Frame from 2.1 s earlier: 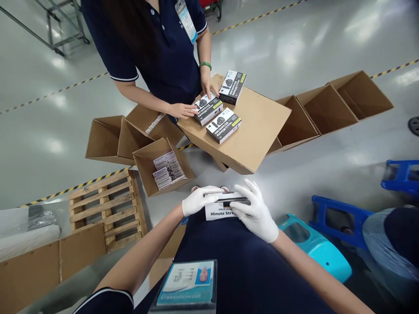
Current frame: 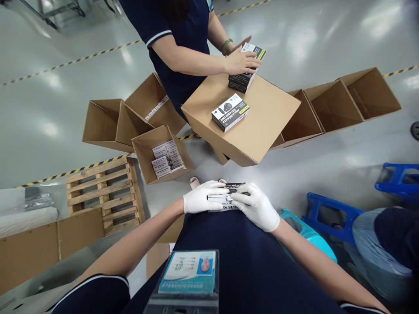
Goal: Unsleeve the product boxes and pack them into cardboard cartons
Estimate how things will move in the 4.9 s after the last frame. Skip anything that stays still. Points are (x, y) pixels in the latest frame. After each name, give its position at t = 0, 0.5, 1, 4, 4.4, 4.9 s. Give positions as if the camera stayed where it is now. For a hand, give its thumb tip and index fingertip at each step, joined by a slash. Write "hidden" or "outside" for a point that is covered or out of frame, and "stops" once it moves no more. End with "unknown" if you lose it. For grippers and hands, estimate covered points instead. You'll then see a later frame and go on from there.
black and white product box: (226, 197) (226, 201) (238, 209) hidden hidden hidden
black and white product box: hidden hidden hidden (158, 161) (198, 176) (218, 184)
left hand: (224, 207)/(231, 192) (224, 211)/(231, 195) (224, 218)/(234, 203) (154, 164)/(150, 153) (165, 180)/(172, 166) (223, 174)/(223, 159)

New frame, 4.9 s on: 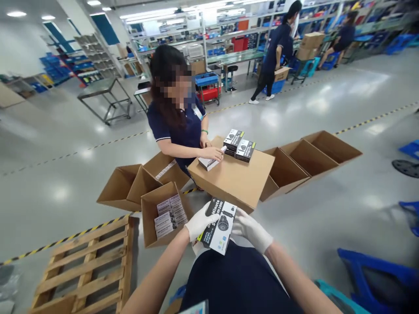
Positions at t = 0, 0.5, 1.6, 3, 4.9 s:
black and white product box: (217, 226) (225, 224) (238, 236) (232, 231) (239, 237)
white instruction booklet: hidden hidden hidden (227, 235) (241, 255)
left hand: (220, 215)/(220, 203) (230, 216)/(228, 202) (240, 252)/(248, 226) (219, 212)/(220, 212) (241, 243)/(243, 225)
right hand: (236, 215)/(230, 207) (242, 235)/(239, 208) (253, 254)/(250, 209) unknown

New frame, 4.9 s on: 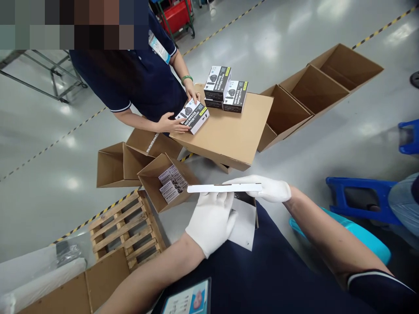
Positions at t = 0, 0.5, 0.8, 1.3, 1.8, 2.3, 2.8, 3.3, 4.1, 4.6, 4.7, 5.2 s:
black and white product box: (232, 206) (229, 209) (231, 206) (231, 202) (225, 200) (226, 207) (223, 211) (223, 213) (220, 211) (218, 212) stops
white instruction booklet: (236, 223) (234, 230) (235, 225) (231, 206) (225, 203) hidden hidden hidden hidden hidden hidden hidden
left hand: (235, 212)/(236, 192) (222, 215)/(228, 212) (227, 207)/(226, 202) (243, 219)/(241, 203) (215, 194)/(212, 180) (209, 197)/(217, 192) (208, 200)/(217, 195) (211, 207)/(218, 199) (216, 223)/(222, 205) (217, 222)/(223, 206) stops

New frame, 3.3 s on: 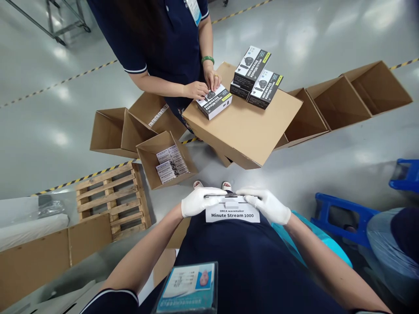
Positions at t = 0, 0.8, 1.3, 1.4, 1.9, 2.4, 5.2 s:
black and white product box: (232, 208) (229, 206) (226, 207) (227, 208) (227, 209) (240, 210) hidden
left hand: (220, 200)/(227, 193) (221, 216)/(229, 200) (223, 216)/(230, 202) (223, 217)/(231, 202) (224, 218)/(232, 203) (226, 218)/(235, 205) (166, 165)/(165, 162)
right hand: (245, 196)/(236, 195) (241, 213)/(233, 203) (235, 210)/(232, 210) (235, 209)/(231, 210) (233, 206)/(232, 209) (250, 198)/(241, 204) unknown

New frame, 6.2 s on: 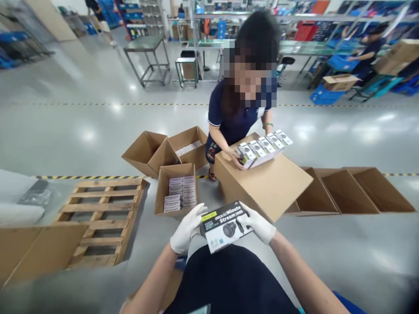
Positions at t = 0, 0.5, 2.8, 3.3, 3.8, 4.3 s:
black and white product box: (226, 226) (256, 239) (269, 270) (286, 272) (302, 274) (273, 250)
white instruction booklet: hidden hidden hidden hidden (301, 276) (270, 251)
left hand: (207, 216)/(208, 205) (263, 234)/(256, 219) (275, 288)/(287, 266) unknown
right hand: (236, 219)/(231, 205) (276, 245)/(270, 224) (291, 301)/(282, 239) unknown

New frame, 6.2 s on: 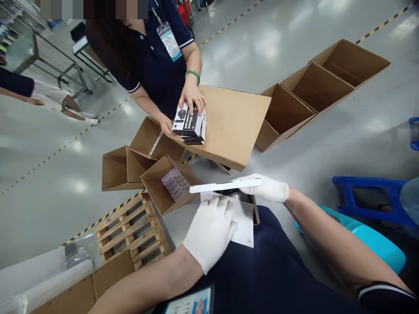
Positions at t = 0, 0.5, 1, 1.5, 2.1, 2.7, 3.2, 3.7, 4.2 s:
black and white product box: (232, 205) (226, 202) (226, 197) (226, 206) (224, 212) (223, 216) (221, 215) (218, 216) (219, 217)
white instruction booklet: (234, 222) (229, 205) (225, 202) hidden hidden hidden hidden hidden hidden
left hand: (235, 221)/(232, 207) (233, 215)/(230, 202) (210, 194)/(203, 178) (208, 196)/(213, 190) (207, 199)/(213, 193) (209, 212)/(218, 207) (216, 223)/(220, 209) (216, 224)/(221, 209) (217, 226)/(224, 210)

